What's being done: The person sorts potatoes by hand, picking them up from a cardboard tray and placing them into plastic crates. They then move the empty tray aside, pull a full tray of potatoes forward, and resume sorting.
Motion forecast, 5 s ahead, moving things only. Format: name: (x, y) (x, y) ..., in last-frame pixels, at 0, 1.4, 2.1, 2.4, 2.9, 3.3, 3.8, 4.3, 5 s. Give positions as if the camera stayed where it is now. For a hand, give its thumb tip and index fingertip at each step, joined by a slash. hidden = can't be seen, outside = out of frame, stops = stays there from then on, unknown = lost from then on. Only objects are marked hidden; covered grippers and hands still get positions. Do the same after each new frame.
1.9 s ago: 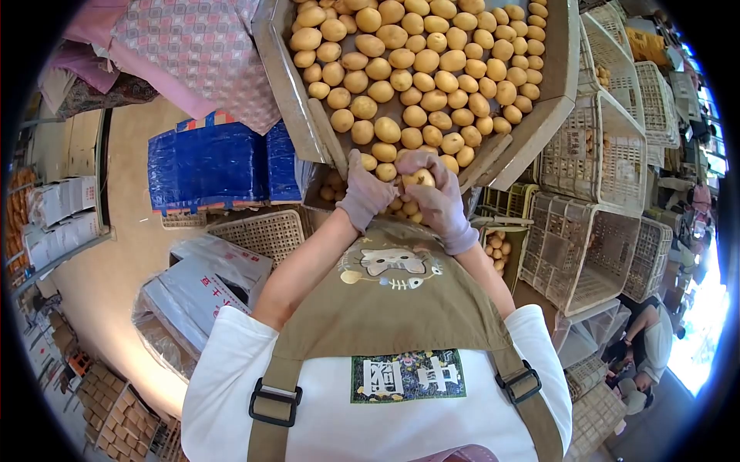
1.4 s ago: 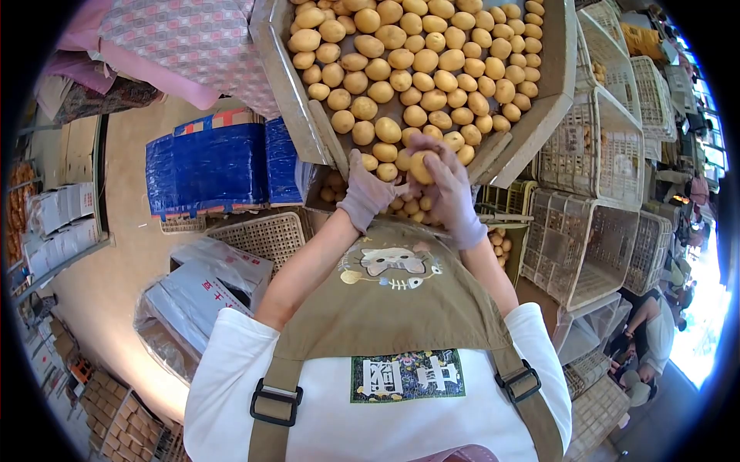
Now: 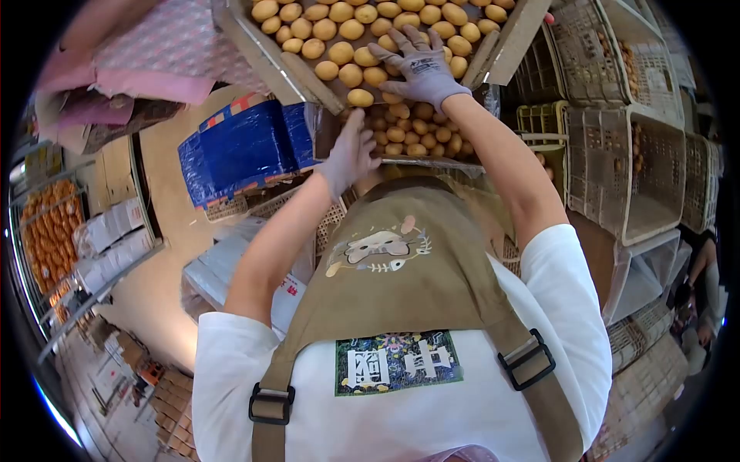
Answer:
plastic-lined white cardboard box: (220, 283) (272, 310) (277, 321) (288, 320) (301, 300) (309, 285) (312, 277) (326, 218) (374, 129)
left hand: (357, 108)/(362, 124) (297, 340)/(296, 336) (320, 343)/(323, 338) (333, 344)/(332, 334) (344, 339)/(339, 326) (348, 337)/(343, 331) (347, 327)/(341, 324) (335, 279)/(324, 270) (350, 170)/(361, 158)

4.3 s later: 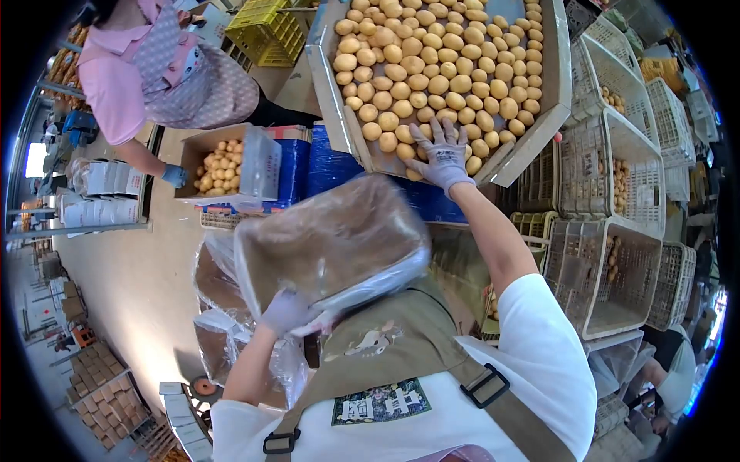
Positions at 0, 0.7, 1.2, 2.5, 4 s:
plastic-lined white cardboard box: (333, 254) (397, 191) (405, 212) (418, 193) (418, 193)
left hand: (319, 311)/(310, 302) (365, 222)/(376, 216) (395, 222)/(393, 207) (373, 142)/(416, 155) (380, 149)/(413, 154)
right hand: (409, 162)/(413, 128) (409, 162)/(412, 126) (409, 159)/(413, 126) (591, 144)/(612, 145) (459, 135)/(460, 119)

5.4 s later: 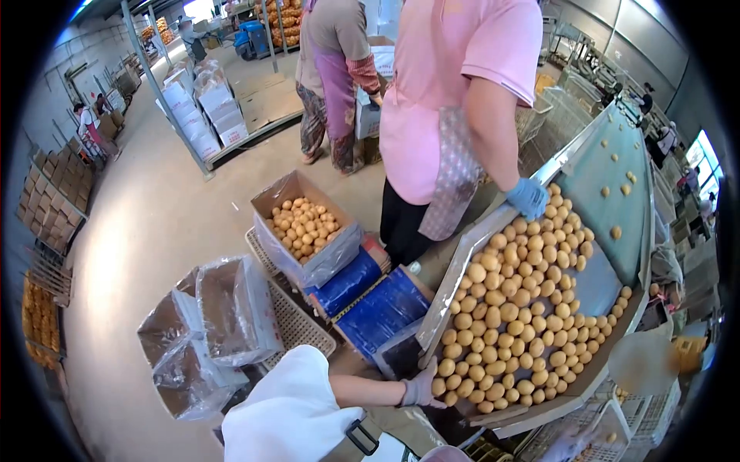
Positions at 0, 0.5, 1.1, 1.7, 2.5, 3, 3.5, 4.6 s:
oval yellow potato: hidden hidden hidden hidden (498, 403) (503, 412) outside hidden
left hand: (435, 355)/(448, 371) (449, 372)/(453, 355) (439, 372)/(439, 368) (461, 384)/(468, 367) (465, 407)/(481, 376) (466, 405)/(480, 374) (460, 374)/(471, 374) (445, 352)/(462, 372)
right hand: (573, 419)/(592, 410) (531, 408)/(549, 399) (459, 402)/(474, 388) (477, 403)/(483, 391) (493, 410)/(503, 391) (516, 419)/(511, 401) outside (505, 388)/(520, 374)

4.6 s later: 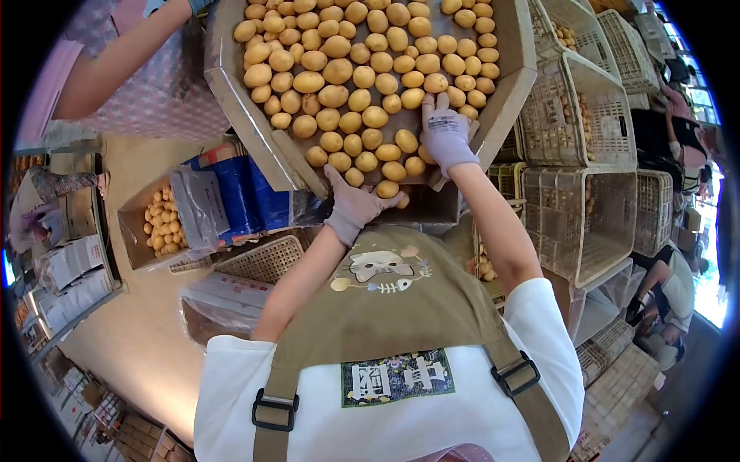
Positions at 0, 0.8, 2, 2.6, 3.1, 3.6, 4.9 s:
small yellow potato: hidden hidden hidden (403, 103) (605, 83) hidden hidden
left hand: (326, 164)/(371, 156) (325, 157)/(372, 144) (343, 175)/(361, 172) (317, 163)/(364, 148) (319, 160)/(363, 143) (319, 159)/(362, 142) (329, 159)/(366, 144)
right hand: (429, 127)/(429, 100) (425, 138)/(406, 116) (410, 180)/(407, 160) (412, 116)/(401, 106) (501, 112)/(492, 88) (550, 159)/(556, 141) (452, 74)/(432, 62)

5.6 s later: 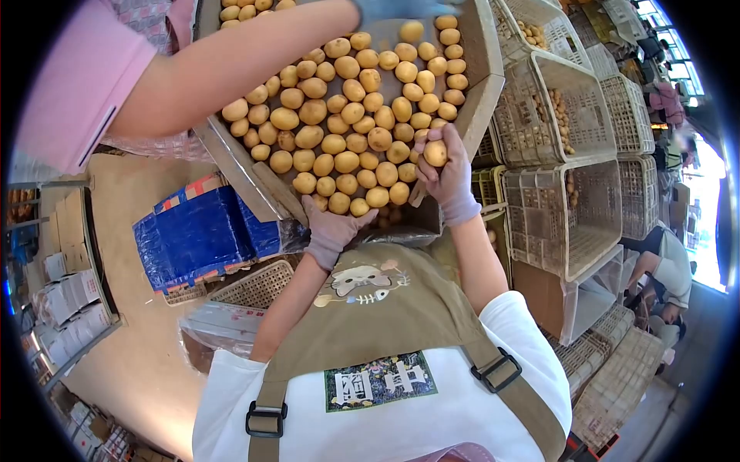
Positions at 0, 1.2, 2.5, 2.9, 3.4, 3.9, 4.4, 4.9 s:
blemished yellow potato: hidden (381, 142) (425, 147) (430, 146) hidden hidden hidden hidden
left hand: (306, 187)/(344, 169) (317, 193)/(341, 172) (305, 189)/(341, 171) (305, 191)/(342, 175) (307, 189)/(346, 173) (327, 196)/(341, 182) (311, 194)/(336, 185) (302, 192)/(336, 180)
right hand: (443, 130)/(435, 131) (385, 147)/(391, 118) (445, 144)/(431, 130) (446, 143)/(435, 124) (608, 39)/(629, 25) (389, 203)/(386, 178) (354, 191)/(344, 166) (352, 173)/(350, 162)

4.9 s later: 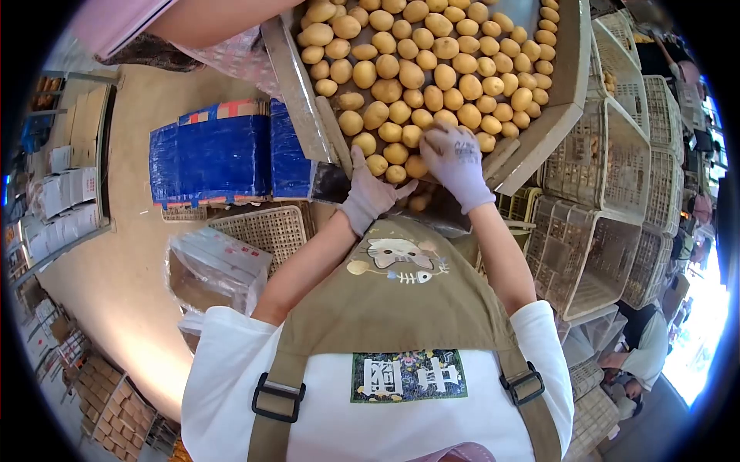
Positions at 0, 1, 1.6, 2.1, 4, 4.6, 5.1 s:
left hand: (356, 143)/(392, 144) (356, 141)/(396, 140) (368, 149)/(392, 150) (353, 144)/(395, 148) (390, 184)/(382, 150) (355, 147)/(390, 147) (364, 149)/(392, 150)
right hand: (421, 142)/(421, 130) (460, 173)/(465, 154) (428, 156)/(428, 141) (363, 122)/(363, 101) (426, 138)/(430, 132) (404, 126)/(394, 109) (443, 169)/(445, 145)

